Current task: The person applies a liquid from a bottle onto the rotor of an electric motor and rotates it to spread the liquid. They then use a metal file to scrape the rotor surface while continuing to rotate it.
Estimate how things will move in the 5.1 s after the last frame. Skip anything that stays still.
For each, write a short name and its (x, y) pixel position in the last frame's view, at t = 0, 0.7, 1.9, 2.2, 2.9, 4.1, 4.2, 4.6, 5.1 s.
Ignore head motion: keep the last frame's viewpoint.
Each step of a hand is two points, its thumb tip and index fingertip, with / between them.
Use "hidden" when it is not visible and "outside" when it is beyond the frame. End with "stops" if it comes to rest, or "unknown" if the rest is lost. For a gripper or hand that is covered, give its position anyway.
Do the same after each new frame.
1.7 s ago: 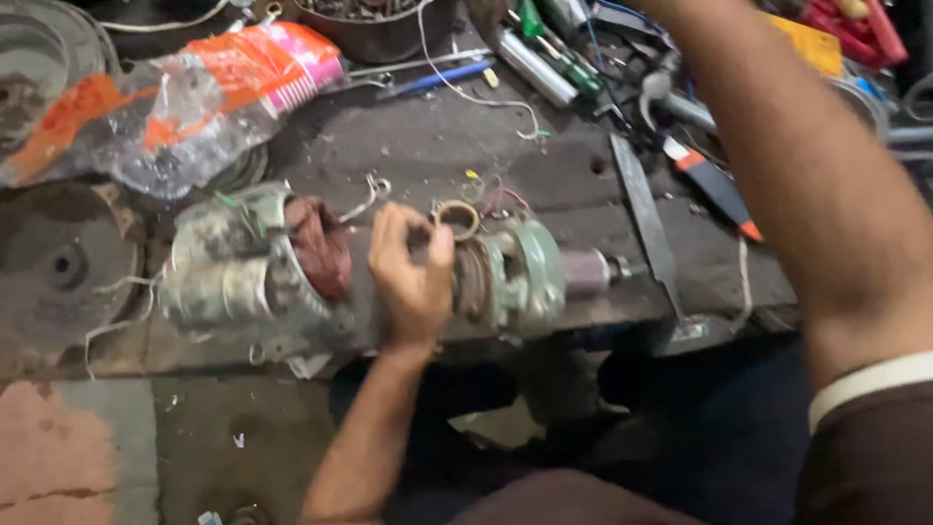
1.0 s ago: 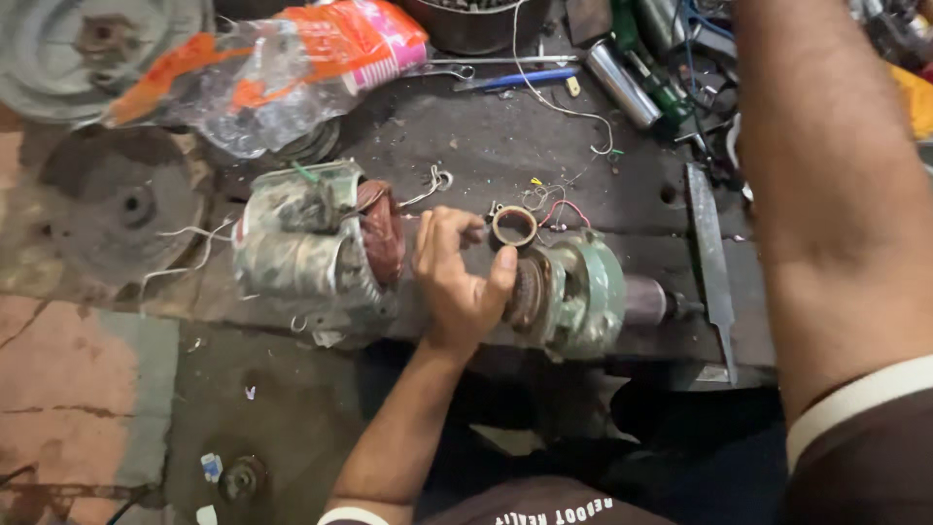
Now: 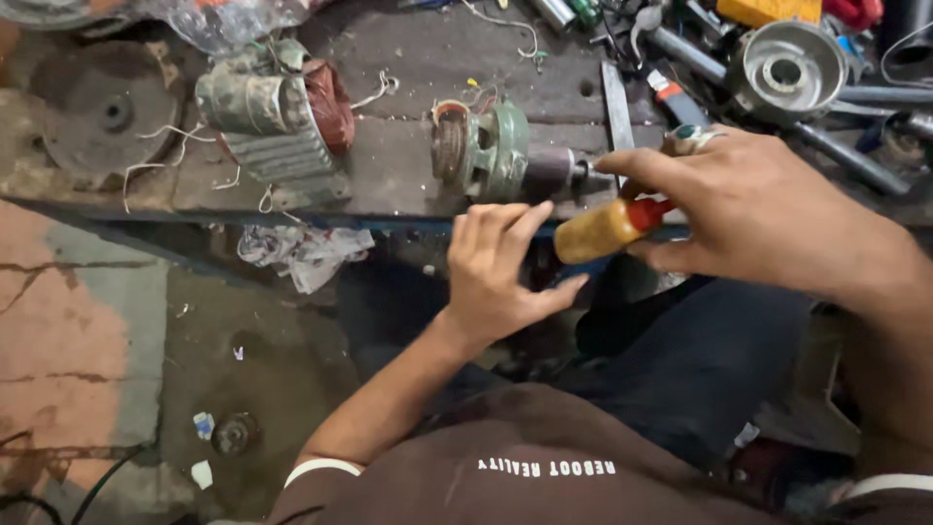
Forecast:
yellow squeeze bottle with red nozzle: (602, 230) (643, 219) (692, 170) (639, 213) (643, 179) (633, 148) stops
motor rotor with green end cover: (518, 157) (518, 157) (494, 161) (503, 155) (494, 159) (490, 163) stops
left hand: (568, 268)/(537, 218) (629, 261)/(609, 221) (489, 166)/(484, 115) (492, 171)/(489, 114) (483, 179)/(480, 121) stops
right hand: (654, 258)/(609, 156) (638, 256)/(645, 183) (692, 180)/(717, 134) (609, 236)/(648, 183) (642, 207)/(656, 159) (650, 167)/(622, 137) (651, 167)/(622, 137) (643, 164)/(613, 135) (641, 163)/(611, 138)

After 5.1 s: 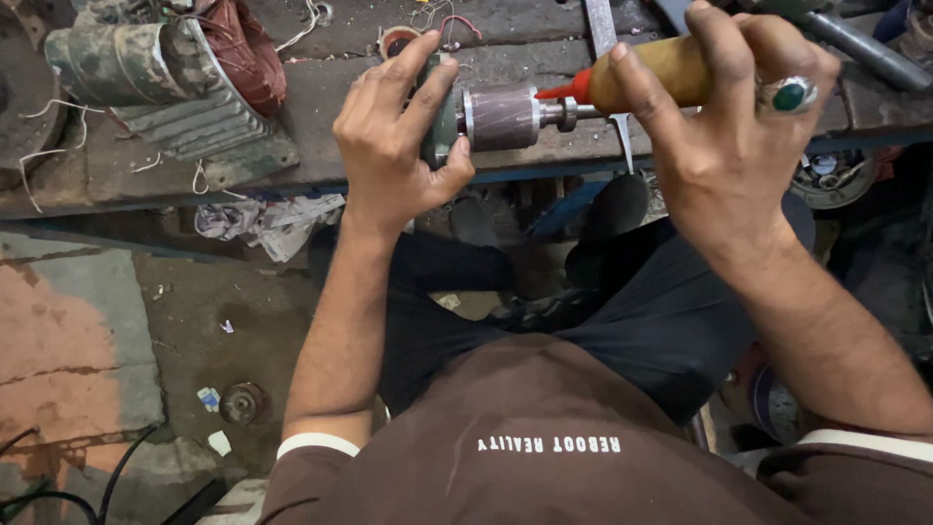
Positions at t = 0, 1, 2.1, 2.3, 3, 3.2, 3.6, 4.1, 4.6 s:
yellow squeeze bottle with red nozzle: (653, 76) (656, 72) (663, 89) (672, 83) (654, 75) (660, 86) (649, 116) (685, 154) (687, 155)
motor rotor with green end cover: (466, 118) (467, 120) (465, 114) (463, 114) (463, 116) (463, 115) (461, 102) (450, 87) (491, 95)
left hand: (461, 139)/(451, 63) (462, 141)/(449, 66) (460, 133)/(446, 58) (460, 135)/(445, 60) (458, 134)/(445, 60) (458, 131)/(441, 57) (456, 107)/(440, 33) (467, 146)/(426, 28) (488, 123)/(480, 29)
right hand: (665, 94)/(628, 67) (657, 101)/(625, 63) (664, 104)/(634, 73) (673, 102)/(636, 64) (658, 99)/(618, 59) (660, 98)/(626, 67) (663, 116)/(633, 89) (665, 180)/(706, 138) (660, 174)/(709, 124)

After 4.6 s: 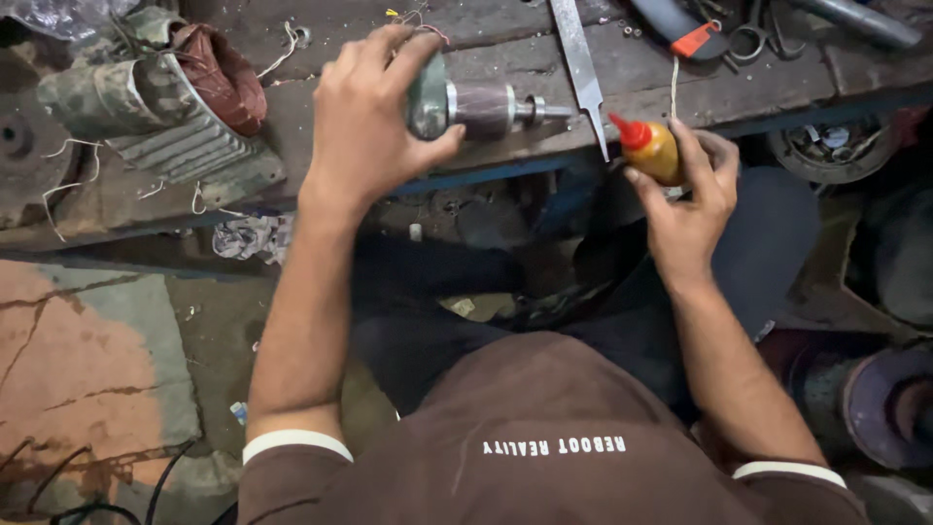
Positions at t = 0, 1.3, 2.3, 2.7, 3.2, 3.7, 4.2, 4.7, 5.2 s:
yellow squeeze bottle with red nozzle: (652, 152) (624, 36) (630, 40) (643, 23) (606, 78) (586, 67) (584, 80) (584, 85) (664, 55)
motor rotor with green end cover: (449, 105) (419, 120) (408, 114) (403, 112) (416, 112) (418, 118) stops
left hand: (450, 132)/(431, 43) (424, 145)/(388, 62) (416, 139)/(373, 58) (412, 135)/(366, 54) (424, 133)/(380, 52) (426, 138)/(381, 56) (428, 138)/(384, 56) (428, 140)/(384, 59) (422, 133)/(392, 57)
right hand: (630, 172)/(670, 120) (555, 103)/(562, 110) (620, 64)/(661, 18) (629, 53)/outside (624, 114)/(619, 60) (606, 105)/(584, 64) (605, 108)/(580, 74) (597, 116)/(579, 78) (630, 89)/(676, 35)

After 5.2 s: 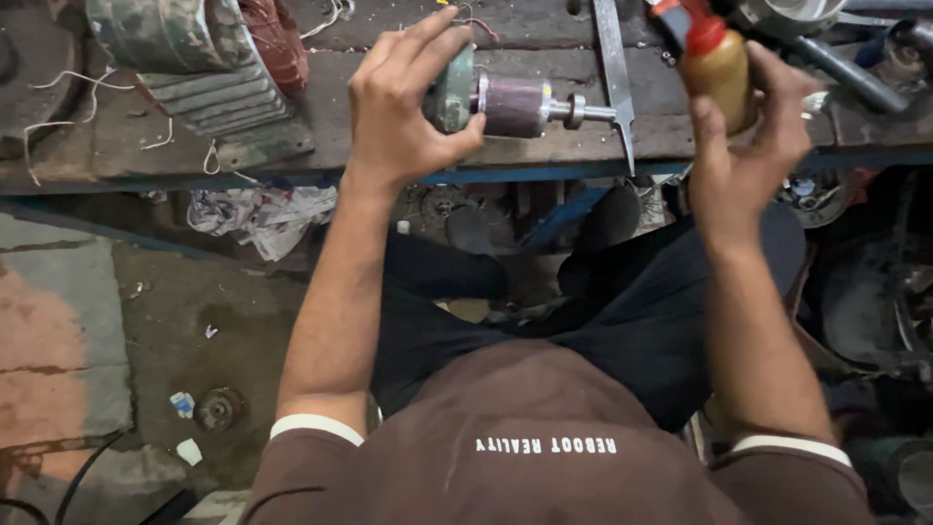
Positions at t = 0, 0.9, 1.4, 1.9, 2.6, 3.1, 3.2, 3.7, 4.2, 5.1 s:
yellow squeeze bottle with red nozzle: (717, 76) (701, 83) (701, 83) (701, 83) (703, 85) (697, 68) (692, 59) (670, 64) stops
left hand: (475, 118)/(464, 37) (470, 114)/(450, 27) (489, 118)/(474, 41) (486, 122)/(473, 44) (474, 111)/(446, 28) (483, 115)/(459, 34) stops
right hand: (679, 103)/(731, 59) (686, 112)/(743, 77) (611, 108)/(608, 107) (611, 96)/(611, 118) (662, 108)/(732, 59) (696, 72)/(682, 33) (693, 62)/(670, 27) (673, 71)/(638, 37) (671, 71)/(636, 40) (661, 93)/(682, 41)

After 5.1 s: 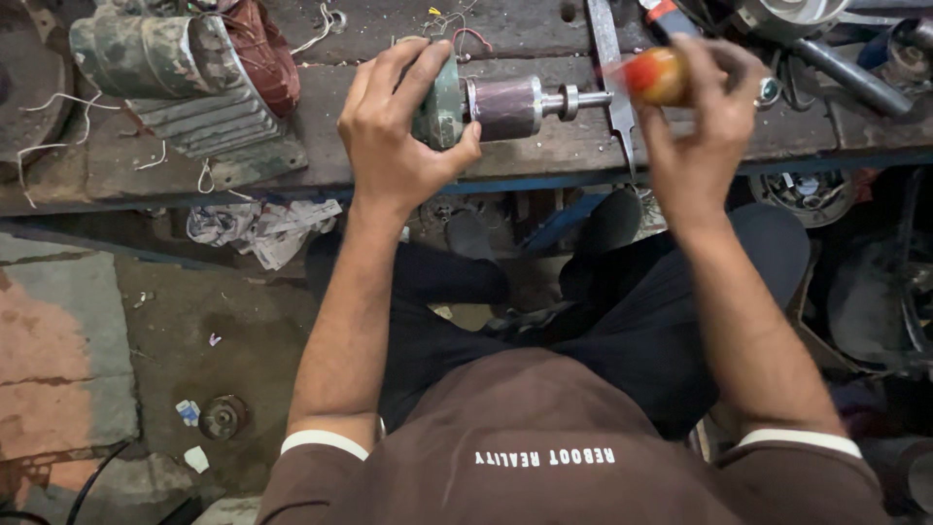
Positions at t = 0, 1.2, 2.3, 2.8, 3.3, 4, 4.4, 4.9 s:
yellow squeeze bottle with red nozzle: (663, 76) (690, 93) (690, 93) (690, 93) (690, 93) (680, 65) (657, 53) (651, 59)
right hand: (650, 100)/(669, 48) (615, 156)/(637, 143) (590, 105)/(587, 112) (596, 83)/(600, 128) (599, 147)/(633, 145) (671, 101)/(682, 39) (650, 52)/(628, 27) (646, 54)/(621, 37)

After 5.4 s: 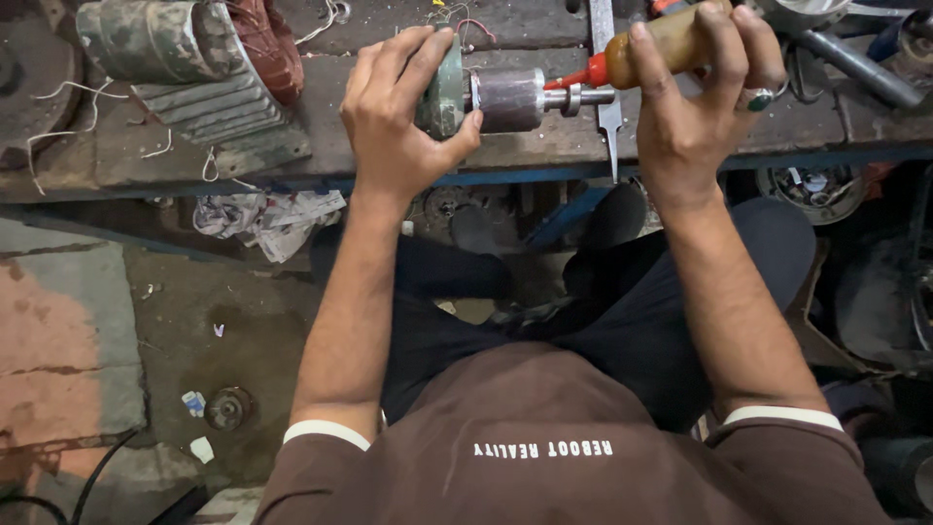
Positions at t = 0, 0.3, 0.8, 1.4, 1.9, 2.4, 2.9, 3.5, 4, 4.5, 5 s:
yellow squeeze bottle with red nozzle: (659, 48) (663, 46) (649, 71) (603, 158) (577, 152) (571, 150) (571, 150) (555, 147) (586, 162) (764, 75) (710, 79)
motor rotor with green end cover: (474, 101) (473, 98) (478, 100) (487, 90) (490, 90) (488, 90) (485, 88) (483, 89) (479, 96) stops
left hand: (475, 113)/(446, 32) (473, 114)/(445, 35) (488, 155)/(450, 30) (502, 149)/(451, 43) (501, 151)/(452, 44) (499, 149)/(449, 43) (496, 147)/(446, 42) (493, 149)/(441, 44) stops
right hand: (654, 42)/(626, 30) (659, 52)/(636, 25) (630, 94)/(667, 42) (587, 176)/(619, 129) (569, 175)/(578, 124) (562, 174)/(565, 125) (561, 176)/(561, 126) (554, 176)/(553, 122) (585, 182)/(621, 135) (720, 99)/(804, 53) (705, 103)/(780, 66)

